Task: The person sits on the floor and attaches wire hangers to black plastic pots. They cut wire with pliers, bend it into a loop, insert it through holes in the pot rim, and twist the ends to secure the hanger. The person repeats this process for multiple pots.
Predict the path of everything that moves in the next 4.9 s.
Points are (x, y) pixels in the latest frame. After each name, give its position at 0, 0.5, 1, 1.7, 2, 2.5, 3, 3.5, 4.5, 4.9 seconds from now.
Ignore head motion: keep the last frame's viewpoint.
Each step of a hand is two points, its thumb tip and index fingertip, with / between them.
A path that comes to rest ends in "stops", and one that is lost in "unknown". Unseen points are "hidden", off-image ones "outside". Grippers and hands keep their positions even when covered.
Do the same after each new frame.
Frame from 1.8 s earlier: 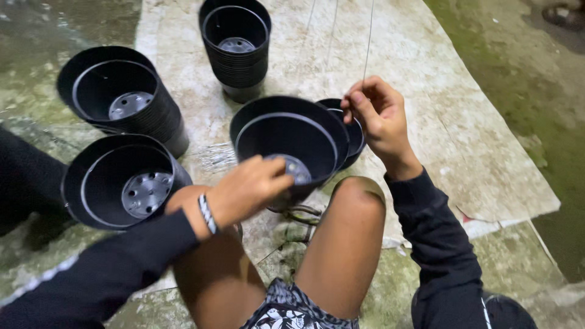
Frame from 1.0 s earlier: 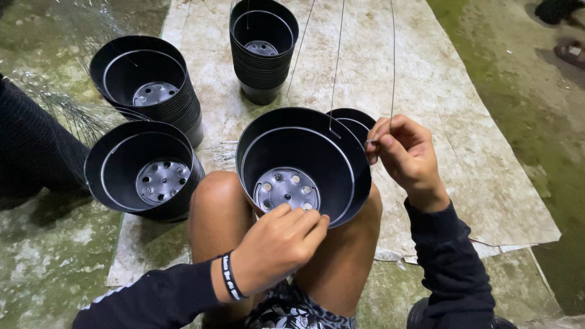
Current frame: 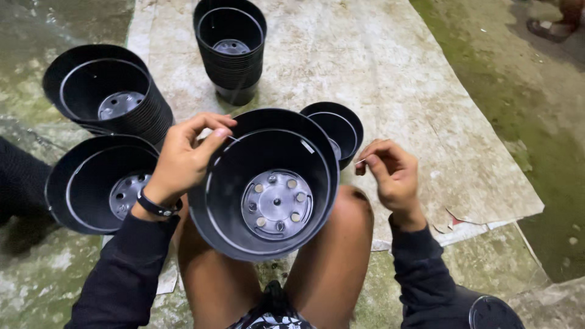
black plastic pot: (265, 185) (258, 187) (257, 188) (259, 180) (266, 176) (275, 174) (274, 175) (274, 173) (269, 150) (283, 171)
three-strand wire hanger: (297, 78) (250, 67) (245, 62) (258, 75) (288, 83) (325, 54) (318, 45) (323, 49) (242, 43) (268, 74)
left hand: (223, 134)/(226, 136) (230, 131)/(233, 135) (230, 131)/(232, 136) (223, 134)/(222, 137) (214, 142)/(214, 143) (232, 141)/(229, 144) (239, 140)/(237, 143) (236, 138)/(233, 142) (220, 115)/(218, 115) (257, 139)/(255, 139)
right hand: (369, 156)/(366, 158) (332, 185)/(333, 184) (326, 181)/(328, 180) (332, 162)/(331, 159) (336, 145)/(333, 140) (325, 141)/(325, 132) (311, 145)/(321, 132) (314, 137)/(321, 127) (271, 177)/(274, 158) (313, 173)/(316, 159)

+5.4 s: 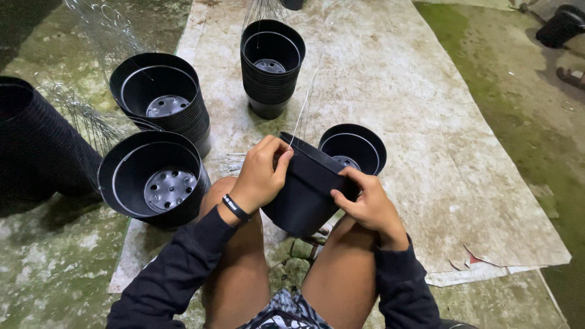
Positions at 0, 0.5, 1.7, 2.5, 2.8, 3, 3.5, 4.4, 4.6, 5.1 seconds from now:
black plastic pot: (306, 186) (306, 180) (295, 189) (292, 191) (292, 196) (291, 197) (290, 189) (294, 190) stops
three-strand wire hanger: (306, 99) (304, 101) (281, 88) (257, 101) (246, 99) (249, 105) (274, 84) (282, 85) stops
left hand: (289, 153)/(287, 152) (293, 153)/(290, 143) (290, 191)/(286, 183) (284, 194)/(282, 188) (277, 196)/(277, 190) (282, 193)/(285, 183) (296, 192)/(296, 188) (296, 199)/(295, 191) stops
right hand: (332, 192)/(335, 178) (329, 194)/(335, 178) (294, 202)/(303, 190) (291, 205)/(298, 193) (278, 178)/(281, 166) (282, 171)/(283, 167) (304, 167)/(305, 169) (302, 180)/(303, 180) (305, 180)/(307, 181) (304, 173)/(304, 175)

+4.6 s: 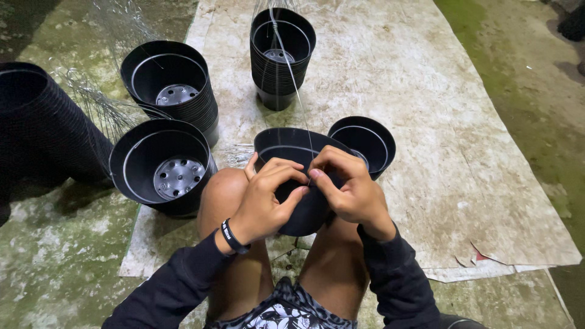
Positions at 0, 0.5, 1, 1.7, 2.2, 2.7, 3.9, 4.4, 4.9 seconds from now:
black plastic pot: (302, 181) (301, 183) (301, 182) (301, 187) (302, 190) (304, 191) (307, 187) (336, 122) (371, 114)
three-strand wire hanger: (288, 73) (291, 75) (292, 73) (292, 73) (279, 73) (284, 74) (272, 73) (287, 50) (316, 55)
left hand: (305, 192)/(303, 185) (306, 190)/(303, 184) (304, 185)/(302, 184) (300, 188)/(304, 183) (293, 194)/(297, 189) (296, 197)/(300, 188) (300, 172)/(297, 169) (302, 132)/(297, 132) (323, 122)/(319, 126)
right hand: (312, 172)/(314, 173) (311, 165)/(312, 167) (309, 163)/(310, 167) (306, 161)/(307, 166) (296, 172)/(299, 175) (298, 174)/(299, 176) (318, 200)/(324, 186) (313, 161)/(316, 156) (335, 148)/(335, 149)

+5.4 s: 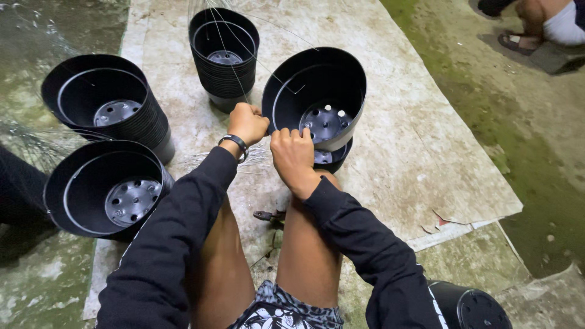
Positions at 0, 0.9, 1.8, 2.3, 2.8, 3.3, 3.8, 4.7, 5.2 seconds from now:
black plastic pot: (315, 99) (281, 73) (245, 124) (230, 103) (241, 110) (253, 120) (258, 122) (268, 137) (241, 126)
three-strand wire hanger: (242, 50) (194, 77) (200, 133) (165, 111) (172, 122) (185, 129) (188, 139) (197, 159) (211, 95)
yellow-handled pliers: (271, 218) (271, 218) (274, 224) (258, 216) (239, 186) (240, 186) (240, 184) (233, 194) (266, 241)
left hand: (265, 118)/(263, 119) (246, 98)/(253, 102) (218, 129)/(210, 119) (197, 120)/(193, 109) (208, 128)/(200, 114) (216, 137)/(206, 120) (219, 136)/(210, 118) (224, 144)/(226, 125) (216, 137)/(204, 138)
right hand: (281, 142)/(281, 144) (283, 122)/(276, 111) (279, 228)/(281, 217) (250, 220)/(240, 214) (245, 193)/(232, 185) (243, 190)/(232, 187) (242, 189)/(233, 179) (222, 201)/(219, 196) (270, 248)/(268, 230)

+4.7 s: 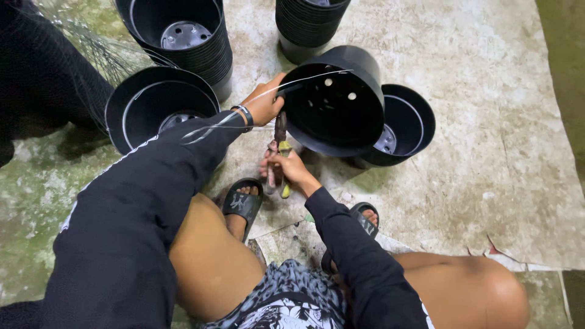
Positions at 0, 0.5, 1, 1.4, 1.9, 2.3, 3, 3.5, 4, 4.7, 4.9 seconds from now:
black plastic pot: (331, 101) (304, 79) (308, 91) (300, 111) (332, 97) (350, 107) (324, 144) (337, 181) (335, 182) (342, 181) (341, 182)
three-strand wire hanger: (251, 105) (283, 36) (300, 36) (331, 21) outside outside (407, 35) (422, 72) (426, 77) (434, 76) (426, 71)
yellow-handled pliers: (280, 154) (296, 204) (302, 212) stops
left hand: (283, 95)/(290, 75) (276, 86)/(263, 83) (289, 94)/(262, 89) (277, 59)/(268, 64) (297, 76)/(299, 21) (321, 99)/(302, 63) (341, 172)/(336, 146) (355, 194)/(348, 169) (359, 176)/(359, 167) (352, 180)/(349, 177) (350, 184)/(354, 181)
right hand: (266, 155)/(263, 149) (298, 211)/(300, 194) (295, 118)/(304, 107) (331, 103)/(333, 105) (410, 100)/(402, 107) (448, 35)/(430, 34) (355, 131)/(358, 130) (364, 163)/(368, 159) (367, 161)/(367, 158) (365, 163)/(365, 164) (361, 160)/(362, 162)

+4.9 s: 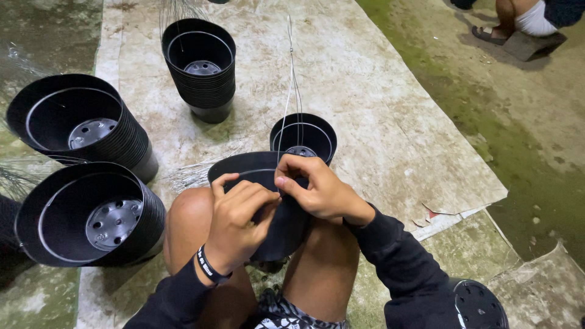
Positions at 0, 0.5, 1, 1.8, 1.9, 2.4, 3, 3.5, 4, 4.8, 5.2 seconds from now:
black plastic pot: (267, 206) (268, 207) (269, 209) (270, 204) (272, 183) (262, 175) (274, 102) (266, 89) (261, 84) (245, 133) (248, 188)
three-strand wire hanger: (292, 99) (290, 99) (298, 99) (293, 101) (298, 102) (291, 73) (288, 36) (232, 55) (206, 62) (206, 118) (201, 152)
left hand: (275, 205)/(277, 200) (272, 209)/(280, 197) (277, 198)/(279, 186) (279, 197)/(272, 196) (277, 186)/(272, 183) (264, 164)/(259, 159) (250, 123)/(245, 124) (235, 118)/(237, 126) (232, 115)/(225, 122) (201, 132)/(199, 129) (206, 159)/(209, 153)
right hand: (276, 181)/(279, 183) (271, 178)/(274, 180) (278, 177)/(281, 173) (297, 215)/(293, 200) (294, 207)/(291, 192) (281, 188)/(279, 175) (266, 144)/(267, 139) (246, 129)/(247, 129) (238, 130)/(241, 131) (280, 168)/(264, 153) (299, 198)/(292, 194)

